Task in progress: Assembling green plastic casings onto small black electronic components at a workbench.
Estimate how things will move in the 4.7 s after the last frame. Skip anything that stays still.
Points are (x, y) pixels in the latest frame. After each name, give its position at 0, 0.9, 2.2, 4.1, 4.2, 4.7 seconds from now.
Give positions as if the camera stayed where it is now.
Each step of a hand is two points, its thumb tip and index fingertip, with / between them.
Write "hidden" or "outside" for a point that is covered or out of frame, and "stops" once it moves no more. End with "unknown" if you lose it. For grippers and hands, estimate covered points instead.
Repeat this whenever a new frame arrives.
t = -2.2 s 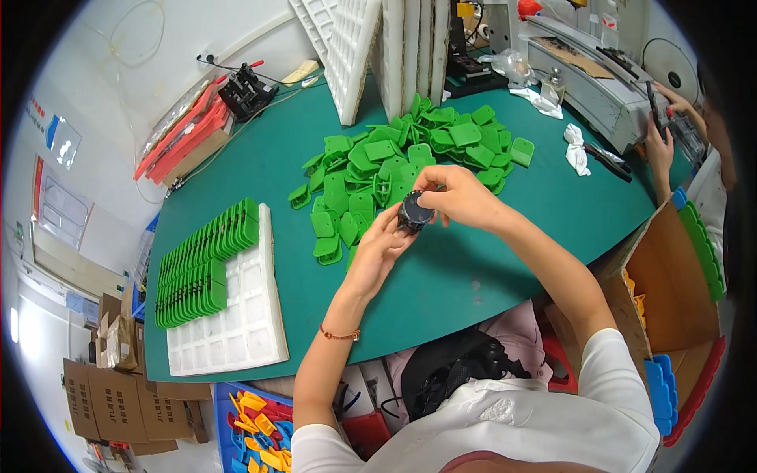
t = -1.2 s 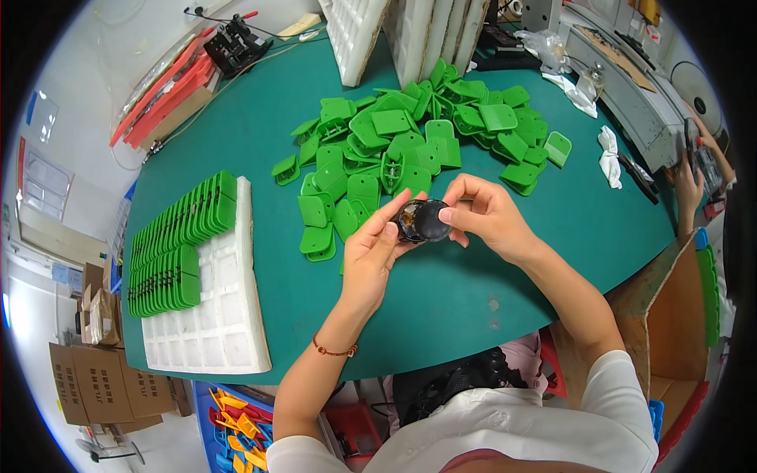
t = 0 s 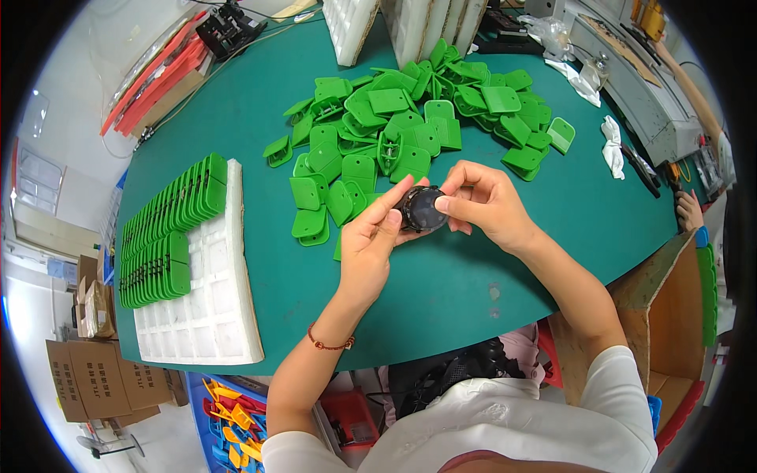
round black electronic component: (421, 209) (420, 207) (422, 212) (429, 214) (430, 214) (439, 225)
left hand: (399, 208)/(412, 179) (397, 206)/(410, 177) (400, 210)/(414, 180) (424, 233)/(416, 215) (425, 234)/(417, 216) (428, 241)/(424, 230)
right hand: (440, 202)/(448, 199) (444, 198)/(450, 193) (439, 205)/(445, 204) (431, 222)/(434, 207) (432, 223)/(435, 208) (438, 231)/(446, 216)

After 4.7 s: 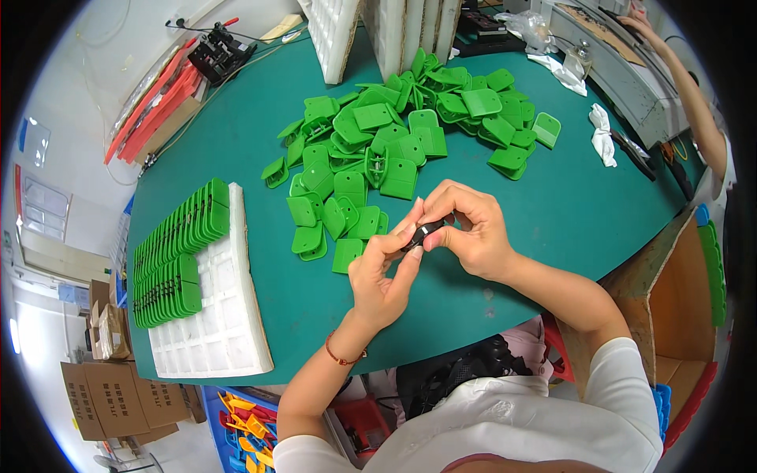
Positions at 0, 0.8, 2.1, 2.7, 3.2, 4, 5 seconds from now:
round black electronic component: (426, 232) (396, 222) (413, 236) (409, 225) (409, 226) (408, 228) (401, 226)
green plastic clip: (374, 167) (374, 167) (374, 167) (374, 167) (374, 167) (374, 167) (418, 161)
left hand: (417, 248)/(412, 238) (401, 233)/(390, 207) (402, 237)/(399, 228) (401, 231)/(399, 211) (401, 230)/(399, 211) (400, 232)/(396, 216) (392, 230)/(385, 217)
right hand: (426, 238)/(431, 223) (413, 239)/(410, 199) (418, 226)/(419, 223) (417, 221)/(415, 210) (416, 221)/(414, 211) (419, 219)/(415, 214) (442, 175)/(435, 143)

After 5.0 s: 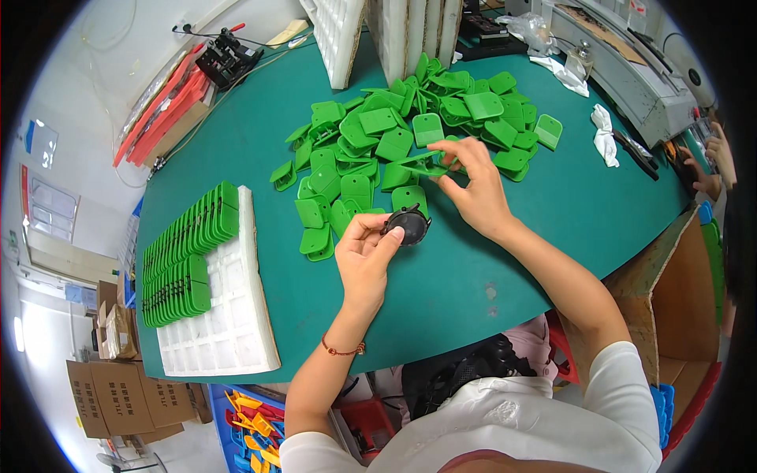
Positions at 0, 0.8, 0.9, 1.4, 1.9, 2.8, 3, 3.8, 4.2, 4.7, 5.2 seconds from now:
round black electronic component: (407, 227) (386, 213) (383, 213) (390, 218) (422, 222) (413, 227) (397, 226) (203, 271) (203, 276) (203, 283) (203, 283)
green plastic clip: (423, 164) (413, 203) (410, 203) (390, 249) (414, 250) (408, 250) (392, 247) hidden hidden (205, 300) (205, 300)
green plastic clip: (409, 199) (417, 191) (418, 191) (422, 187) (437, 183) (420, 203) (401, 196) (204, 255) (203, 260) (202, 266) (202, 266)
left hand: (398, 232)/(391, 219) (390, 225)/(376, 211) (388, 224)/(375, 209) (382, 222)/(382, 199) (426, 239)/(407, 210) (419, 234)/(399, 206) (399, 227)/(378, 200) (208, 269)/(193, 270) (184, 257)/(177, 242) (630, 424)/(655, 419) unknown
right hand: (447, 178)/(439, 147) (431, 196)/(428, 191) (432, 195)/(426, 190) (429, 191)/(435, 181) (449, 165)/(447, 166) (432, 189)/(434, 185) (433, 187)/(418, 167) (433, 188)/(417, 159) (432, 191)/(416, 163) (433, 198)/(417, 167) (422, 200)/(410, 174)

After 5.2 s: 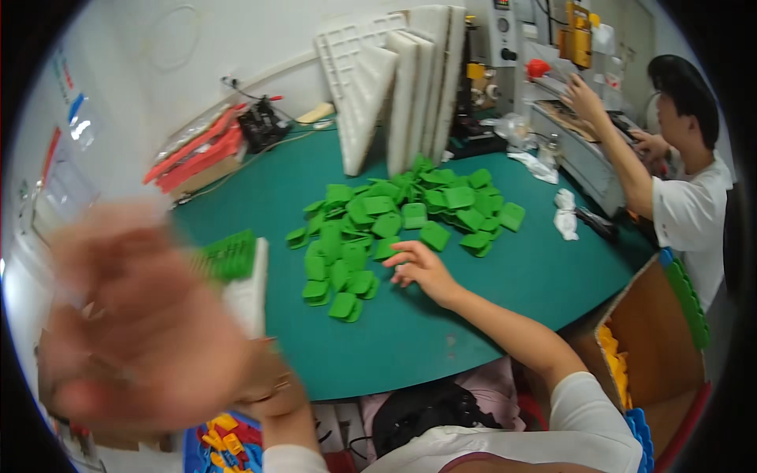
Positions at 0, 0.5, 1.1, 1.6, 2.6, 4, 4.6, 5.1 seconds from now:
round black electronic component: hidden hidden hidden hidden (561, 262) (384, 272) (390, 283) (396, 284)
left hand: (67, 401)/(56, 325) (109, 440)/(100, 429) (105, 413)/(88, 438) (548, 402)/(570, 407) outside (353, 258)/(379, 255) (357, 262)/(383, 257) (369, 272)/(385, 255)

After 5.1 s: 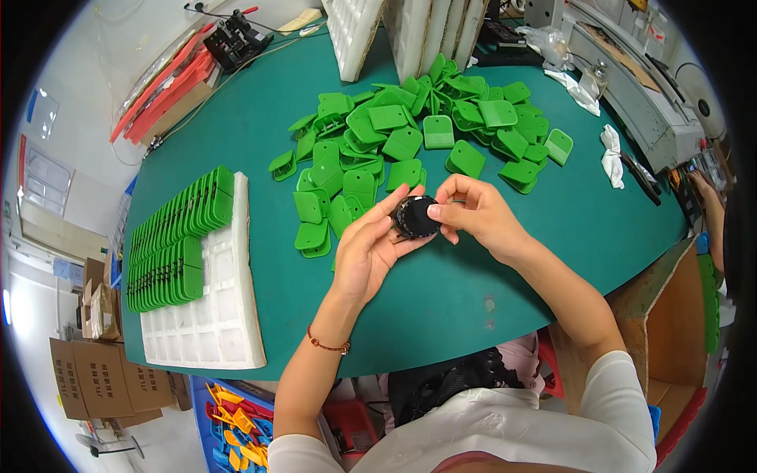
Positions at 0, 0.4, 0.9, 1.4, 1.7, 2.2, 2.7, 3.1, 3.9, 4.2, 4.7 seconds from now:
round black electronic component: (415, 218) (418, 218) (418, 218) (418, 219) (418, 221) (416, 219) (429, 232) (434, 238) (406, 223) (414, 229) (419, 235)
left hand: (387, 214)/(406, 187) (392, 217)/(409, 187) (393, 218)/(410, 187) (395, 220)/(410, 189) (394, 220)/(410, 189) (412, 231)/(400, 181) (426, 248)/(421, 203) (434, 253)/(428, 208) (409, 235)/(393, 215) (415, 238)/(406, 214) (410, 236)/(406, 225)
right hand: (433, 211)/(442, 208) (437, 213)/(446, 210) (435, 213)/(445, 210) (434, 214)/(444, 211) (433, 217)/(445, 213) (432, 220)/(438, 200) (435, 237)/(439, 226) (440, 245)/(451, 228) (422, 241)/(424, 205) (428, 234)/(425, 217) (426, 228)/(426, 224)

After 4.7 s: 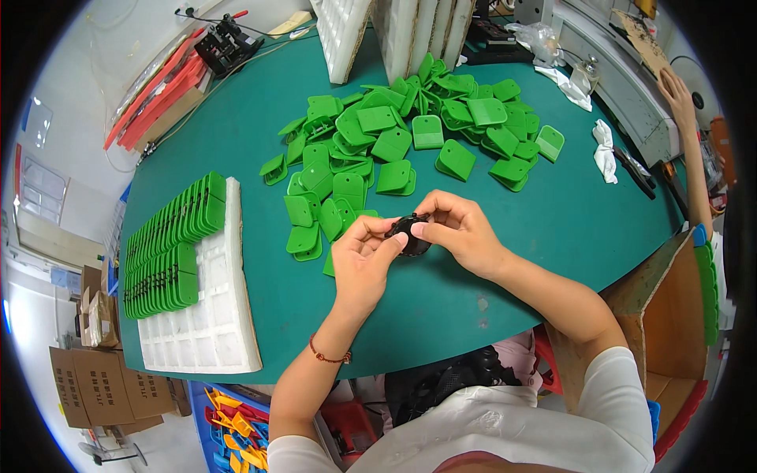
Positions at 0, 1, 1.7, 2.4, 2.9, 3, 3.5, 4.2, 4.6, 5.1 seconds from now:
round black electronic component: (410, 235) (411, 239) (405, 227) (393, 211) (390, 210) (384, 208) (383, 221) (421, 239) (418, 245) (353, 232)
green plastic clip: (455, 160) (455, 160) (455, 160) (435, 166) (421, 201) (415, 206) (385, 257) (415, 270) (413, 268) (349, 266)
green plastic clip: (500, 141) (500, 141) (500, 141) (500, 141) (500, 141) (500, 141) (504, 132) (433, 205) (425, 220) (357, 206)
left hand: (400, 237)/(396, 225) (403, 241)/(399, 232) (395, 232)/(385, 220) (380, 219)/(373, 201) (384, 218)/(371, 206) (384, 218)/(372, 205) (371, 217)/(379, 201) (435, 259)/(413, 218) (431, 254)/(411, 219) (351, 229)/(329, 201)
right hand: (416, 228)/(416, 224) (419, 232)/(421, 228) (458, 179)/(440, 147) (457, 175)/(454, 163) (438, 192)/(433, 177) (433, 195)/(428, 182) (484, 155)/(492, 138) (440, 184)/(439, 169) (428, 202)/(429, 188) (448, 173)/(425, 158)

